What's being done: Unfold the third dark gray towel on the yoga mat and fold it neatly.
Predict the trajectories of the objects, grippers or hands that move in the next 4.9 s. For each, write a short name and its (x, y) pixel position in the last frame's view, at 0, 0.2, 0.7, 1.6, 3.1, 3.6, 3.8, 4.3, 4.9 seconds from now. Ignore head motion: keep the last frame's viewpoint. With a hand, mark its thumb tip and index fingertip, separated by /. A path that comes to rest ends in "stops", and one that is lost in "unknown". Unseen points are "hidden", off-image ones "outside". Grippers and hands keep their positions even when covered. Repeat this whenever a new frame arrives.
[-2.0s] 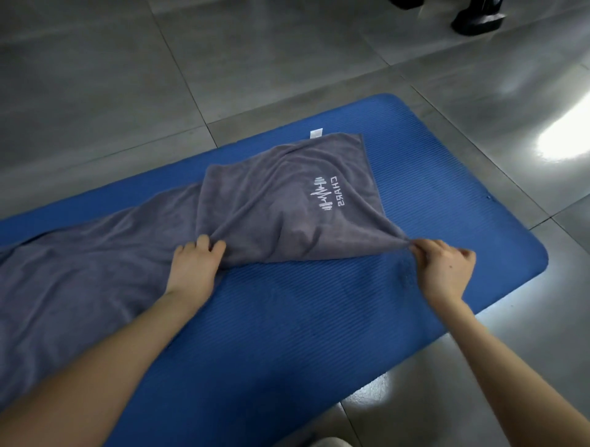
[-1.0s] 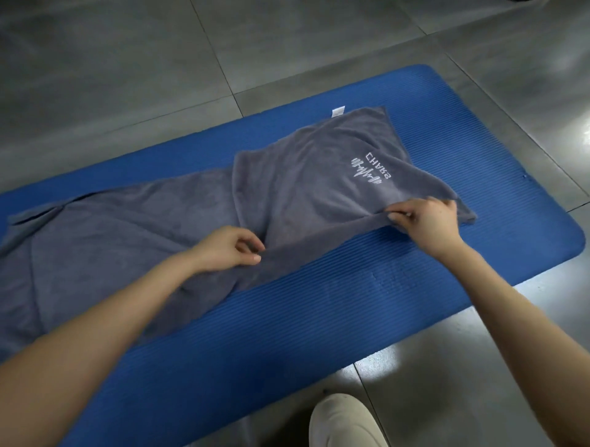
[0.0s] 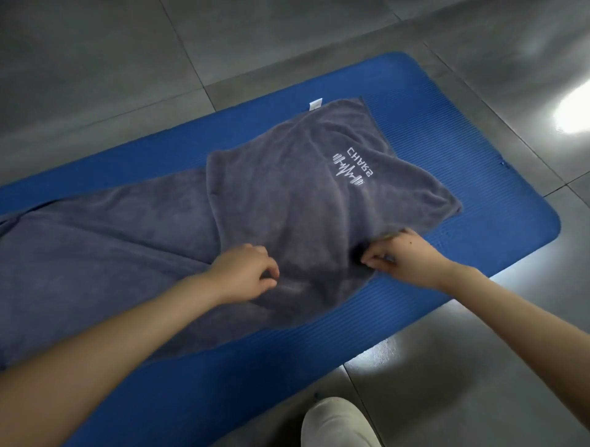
dark gray towel with white logo: (210, 244) (217, 225) (219, 217) (239, 199) (208, 236) (182, 251) (155, 263) (147, 276) (181, 265)
left hand: (279, 278)/(282, 271) (279, 205)/(278, 191) (314, 177)/(299, 151) (357, 211)/(351, 190) (12, 438)/outside outside/(12, 432) outside outside outside
right hand: (369, 262)/(362, 263) (375, 180)/(371, 181) (354, 129)/(354, 122) (453, 196)/(462, 199) (175, 356)/(171, 352) (167, 336)/(160, 339) (125, 373)/(140, 372) (114, 417)/(133, 414) (54, 226)/(57, 208)

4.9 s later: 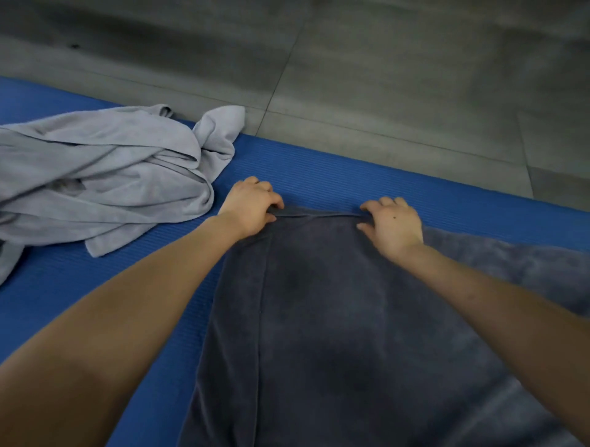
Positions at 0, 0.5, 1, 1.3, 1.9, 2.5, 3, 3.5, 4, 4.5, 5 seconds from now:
dark gray towel with white logo: (479, 355) (457, 355) (480, 345) (480, 357) (494, 368) (497, 345) (525, 333) (564, 369) (478, 355) (448, 341) (480, 357)
left hand: (277, 213)/(282, 200) (280, 177)/(271, 170) (255, 280)/(253, 286) (280, 299)/(277, 285) (372, 390)/(386, 358) outside outside outside outside outside outside
right hand: (359, 218)/(364, 202) (361, 196)/(366, 191) (353, 293)/(351, 285) (359, 324)/(355, 315) outside outside outside outside outside outside outside

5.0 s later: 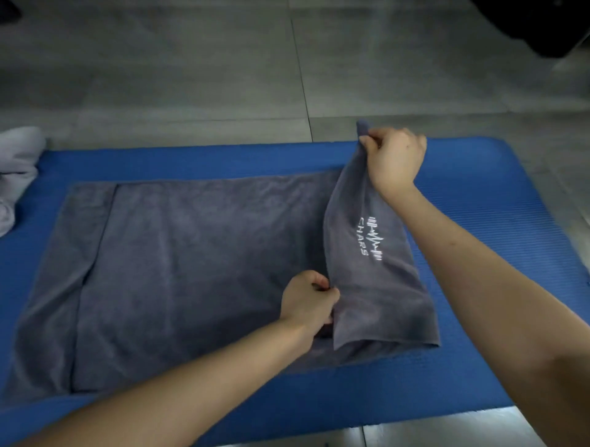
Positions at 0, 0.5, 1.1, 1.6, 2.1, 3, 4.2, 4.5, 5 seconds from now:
dark gray towel with white logo: (249, 267) (206, 282) (166, 287) (169, 288) (187, 291) (181, 280) (98, 281) (99, 270) (126, 282)
left hand: (334, 289)/(334, 287) (68, 325)/(73, 317) outside (7, 314)/(2, 311) (106, 206)/(112, 191) (119, 206)/(117, 189) outside (0, 355)/outside (15, 362)/(4, 370)
right hand: (366, 132)/(367, 132) (178, 92)/(187, 102) (48, 162)/(72, 166) (77, 191)/(78, 193) (241, 191)/(252, 188) (293, 256)/(308, 245) outside (49, 304)/(62, 292) (41, 200)/(74, 192)

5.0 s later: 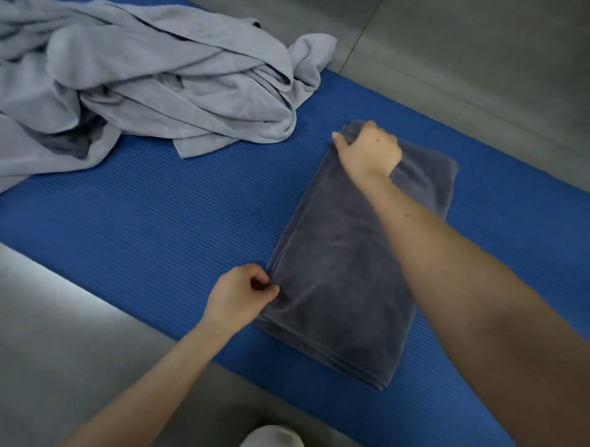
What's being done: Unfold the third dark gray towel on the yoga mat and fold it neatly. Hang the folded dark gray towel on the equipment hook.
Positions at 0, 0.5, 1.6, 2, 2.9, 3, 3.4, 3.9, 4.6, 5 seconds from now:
dark gray towel with white logo: (355, 249) (352, 241) (404, 287) (400, 275) (410, 303) (404, 297) (406, 296) (430, 294) (476, 275) (563, 327)
left hand: (277, 284)/(271, 288) (269, 294)/(259, 283) (338, 230)/(343, 217) (298, 338)/(322, 316) (327, 216)/(329, 215) (327, 213)/(324, 210) (383, 316)/(387, 305) (417, 313)/(414, 292) (502, 250)/(508, 213) outside/(576, 233)
right hand: (339, 133)/(362, 138) (351, 140)/(349, 145) (494, 359)/(507, 351) (513, 348)/(500, 336) (527, 316)/(535, 312) (512, 306)/(518, 301) (418, 352)/(425, 326) (465, 305)/(454, 296) (516, 291)/(508, 293) outside

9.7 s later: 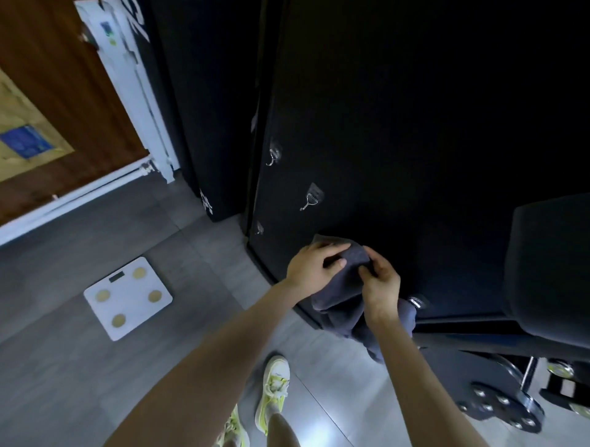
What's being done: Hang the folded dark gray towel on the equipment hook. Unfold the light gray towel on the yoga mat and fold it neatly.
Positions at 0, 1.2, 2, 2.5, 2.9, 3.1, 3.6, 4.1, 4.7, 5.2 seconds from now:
left hand: (347, 258)/(347, 245) (354, 245)/(350, 250) (338, 249)/(332, 259) (312, 271)/(309, 269) (258, 381)/(247, 370) outside outside unknown
right hand: (363, 270)/(360, 250) (356, 283)/(358, 263) (347, 271)/(357, 255) (345, 296)/(351, 282) (294, 356)/(292, 332) outside/(250, 424) outside outside unknown

